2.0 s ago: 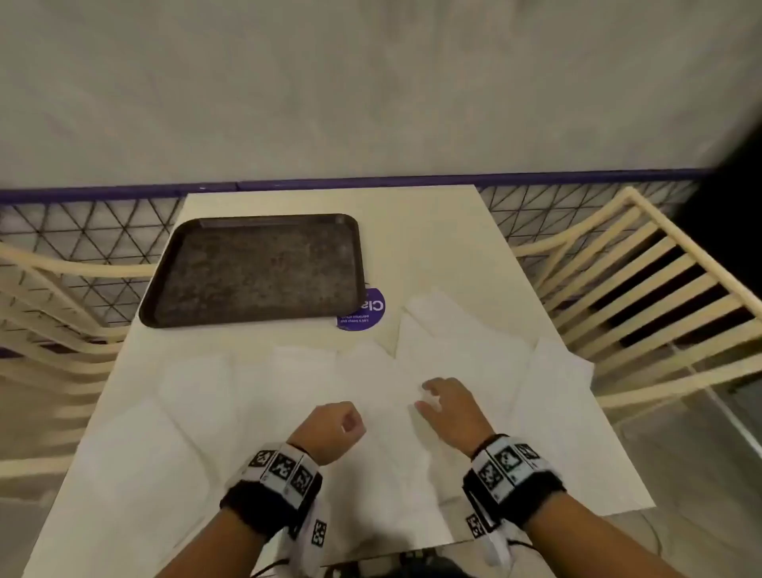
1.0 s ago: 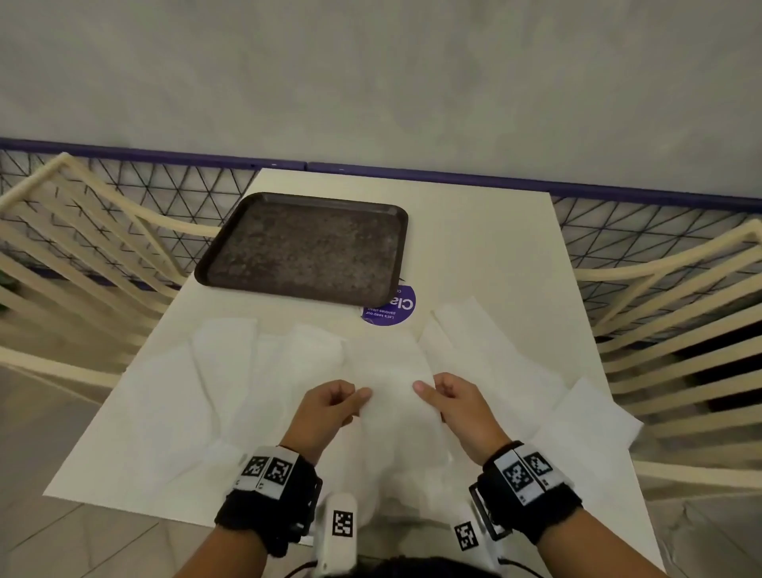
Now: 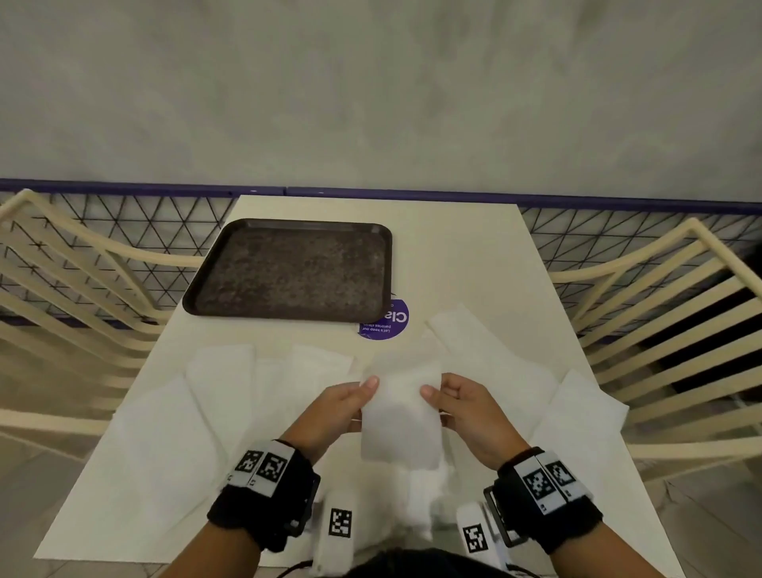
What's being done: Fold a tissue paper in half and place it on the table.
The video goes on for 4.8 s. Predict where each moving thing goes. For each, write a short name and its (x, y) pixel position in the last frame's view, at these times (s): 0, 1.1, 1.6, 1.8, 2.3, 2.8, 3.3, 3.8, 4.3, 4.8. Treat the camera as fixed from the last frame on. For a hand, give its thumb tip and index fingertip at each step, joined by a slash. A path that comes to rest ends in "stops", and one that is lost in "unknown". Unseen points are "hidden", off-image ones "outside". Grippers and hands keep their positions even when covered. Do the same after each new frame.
white tissue paper: (401, 411) (403, 426) (399, 427) (414, 421) (405, 437) (408, 396) (437, 288) (433, 284) stops
white tissue paper: hidden hidden hidden hidden hidden hidden (352, 422) (352, 422) (347, 404) (368, 395)
left hand: (375, 377)/(392, 400) (397, 380)/(398, 365) (413, 393)/(410, 395) (391, 388)/(388, 391) (422, 396)/(410, 393) (398, 354)/(395, 363) (357, 411)/(323, 383) (332, 407)/(321, 374) (324, 364)/(329, 367) (339, 370)/(349, 369)
right hand: (422, 388)/(416, 386) (441, 393)/(414, 393) (411, 386)/(412, 390) (424, 375)/(425, 381) (411, 386)/(415, 388) (431, 381)/(435, 390) (455, 288)/(458, 292) (439, 288)/(455, 294) (390, 327)/(385, 335) (384, 364)/(380, 367)

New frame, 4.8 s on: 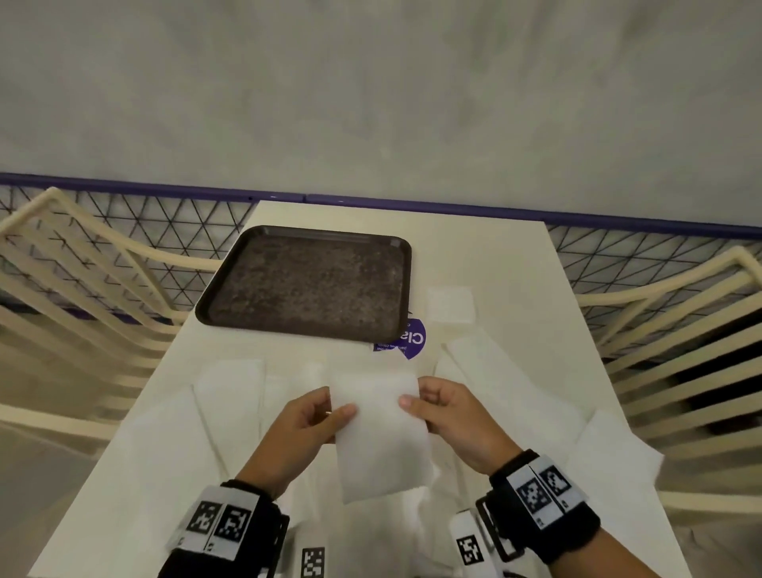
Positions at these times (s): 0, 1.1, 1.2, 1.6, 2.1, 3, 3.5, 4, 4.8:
white tissue paper: (381, 431) (384, 456) (386, 449) (397, 454) (405, 458) (426, 368) (452, 296) (452, 305) (452, 305)
white tissue paper: hidden hidden hidden hidden hidden hidden (354, 468) (353, 463) (364, 456)
left hand: (351, 404)/(362, 403) (366, 401)/(372, 393) (372, 400)/(373, 398) (385, 423)/(382, 402) (368, 408)/(365, 416) (364, 378)/(368, 382) (346, 451)/(330, 423) (344, 427)/(340, 424) (330, 420)/(322, 394)
right hand: (400, 399)/(394, 401) (428, 427)/(400, 378) (402, 410)/(390, 373) (398, 402)/(397, 404) (410, 406)/(408, 406) (446, 366)/(470, 383) (467, 302)/(465, 308) (466, 303)/(484, 297) (385, 410)/(416, 424)

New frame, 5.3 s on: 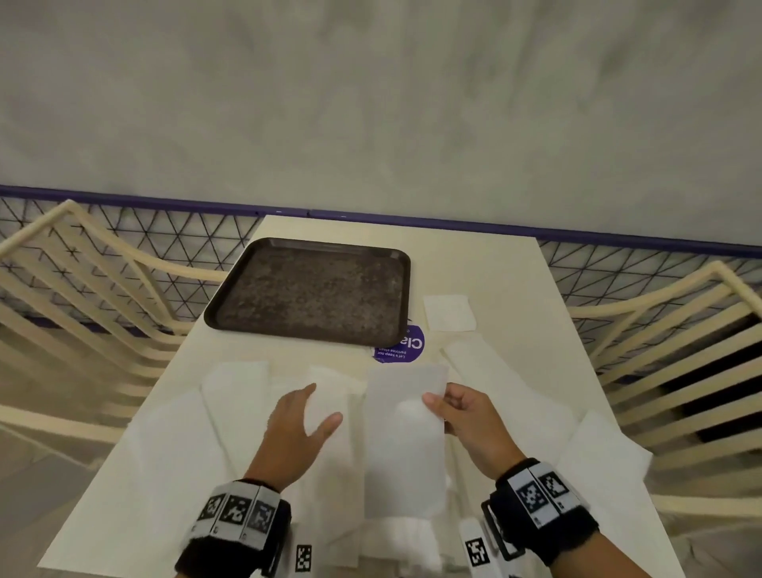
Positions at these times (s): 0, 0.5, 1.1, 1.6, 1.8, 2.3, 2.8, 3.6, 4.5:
white tissue paper: (405, 441) (399, 417) (408, 436) (397, 437) (395, 438) (394, 439) (414, 429) (406, 415) (451, 295)
left hand: (335, 413)/(316, 385) (379, 401)/(391, 395) (354, 400)/(396, 398) (365, 369)/(381, 373) (373, 385)/(379, 377) (398, 397)/(401, 394) (369, 389)/(372, 397) (380, 373)/(390, 381) (336, 452)/(291, 418)
right hand: (423, 396)/(416, 396) (422, 407)/(409, 401) (427, 398)/(421, 400) (434, 399)/(421, 409) (431, 412)/(417, 400) (399, 393)/(396, 398) (426, 379)/(422, 388) (427, 384)/(431, 384) (464, 305)/(468, 315)

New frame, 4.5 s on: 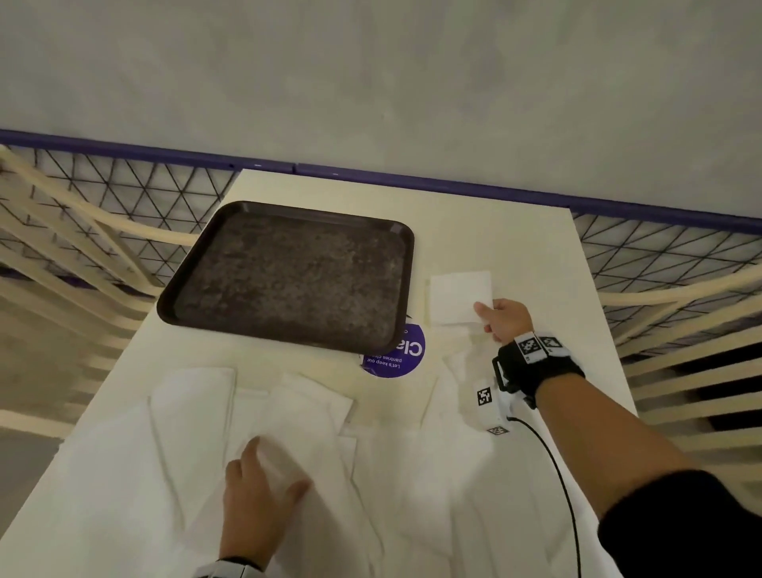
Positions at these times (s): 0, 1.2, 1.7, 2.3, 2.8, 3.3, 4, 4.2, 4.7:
white tissue paper: (307, 489) (314, 476) (363, 466) (371, 486) (370, 474) (369, 494) (378, 507) (379, 515) (378, 517)
left hand: (308, 493)/(256, 445) (272, 460)/(286, 459) (315, 469)/(336, 464) (336, 430)/(354, 426) (346, 451)/(346, 413) (350, 446)/(362, 445) (357, 467)/(359, 483) (348, 479)/(347, 491) (373, 481)/(376, 489)
right hand: (475, 304)/(480, 317) (337, 467)/(332, 453) (394, 456)/(377, 439) (430, 459)/(408, 474) (427, 424)/(393, 427) (404, 447)/(397, 463) (399, 460)/(394, 459) (401, 474)/(395, 466) (401, 474)/(399, 456)

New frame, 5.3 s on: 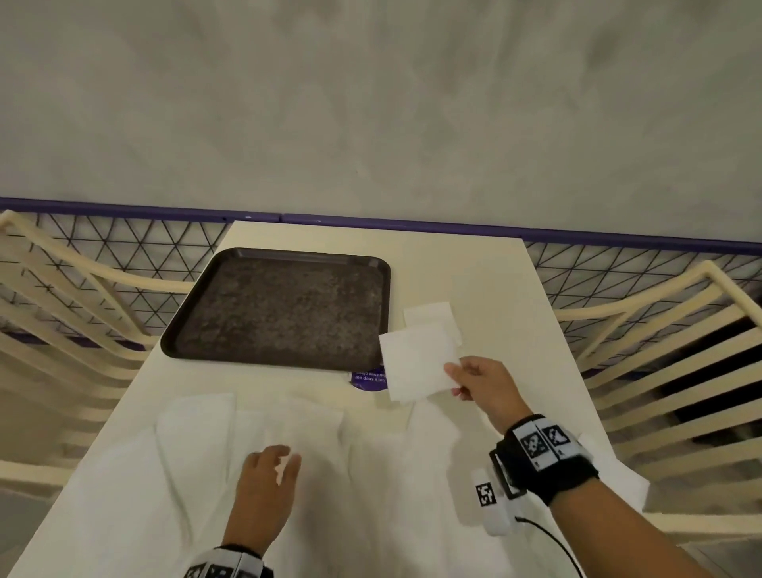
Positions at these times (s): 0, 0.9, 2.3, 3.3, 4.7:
white tissue paper: (420, 362) (431, 326) stops
white tissue paper: (312, 471) (312, 471) (368, 482) (379, 451) (376, 462)
left hand: (297, 457)/(293, 451) (296, 504)/(284, 489) (325, 442)/(345, 446) (337, 433)/(333, 385) (366, 451)/(361, 429)
right hand: (445, 366)/(452, 374) (444, 336)/(461, 319) (407, 438)/(386, 441) (409, 428)/(399, 395) (390, 431)/(382, 426)

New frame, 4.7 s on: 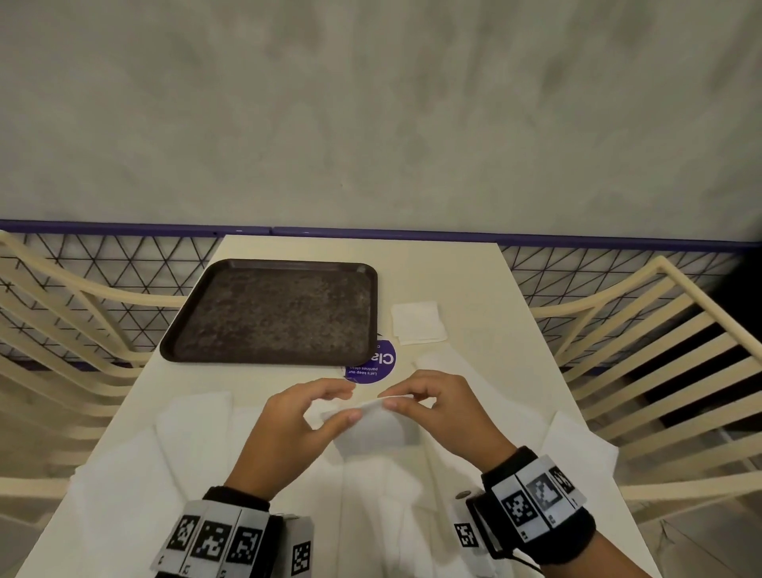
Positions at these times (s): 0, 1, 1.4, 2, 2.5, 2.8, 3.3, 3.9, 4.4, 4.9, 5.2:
white tissue paper: (375, 424) (388, 438) (424, 375) (425, 311) (419, 318) stops
white tissue paper: hidden hidden hidden (447, 408) (446, 381) (410, 364) (378, 397) (376, 449) (412, 449) (431, 450) (446, 458)
white tissue paper: hidden hidden hidden hidden hidden (384, 330) (350, 341) (366, 464) (327, 479) (338, 459) (338, 459)
left hand: (366, 412)/(361, 394) (373, 414)/(387, 427) (377, 405)/(383, 400) (428, 361)/(412, 357) (417, 353)/(413, 355) (393, 346)/(390, 345) (347, 361)/(343, 349) (361, 441)/(363, 442) (323, 454)/(305, 454) (419, 436)/(427, 428) (417, 442)/(443, 441)
right hand: (385, 399)/(379, 395) (417, 407)/(411, 391) (443, 369)/(459, 378) (439, 314)/(444, 317) (450, 303)/(451, 309) (424, 356)/(422, 334) (396, 384)/(390, 373) (400, 417)/(404, 419) (433, 424)/(444, 430) (450, 426)/(437, 420) (466, 437)/(447, 428)

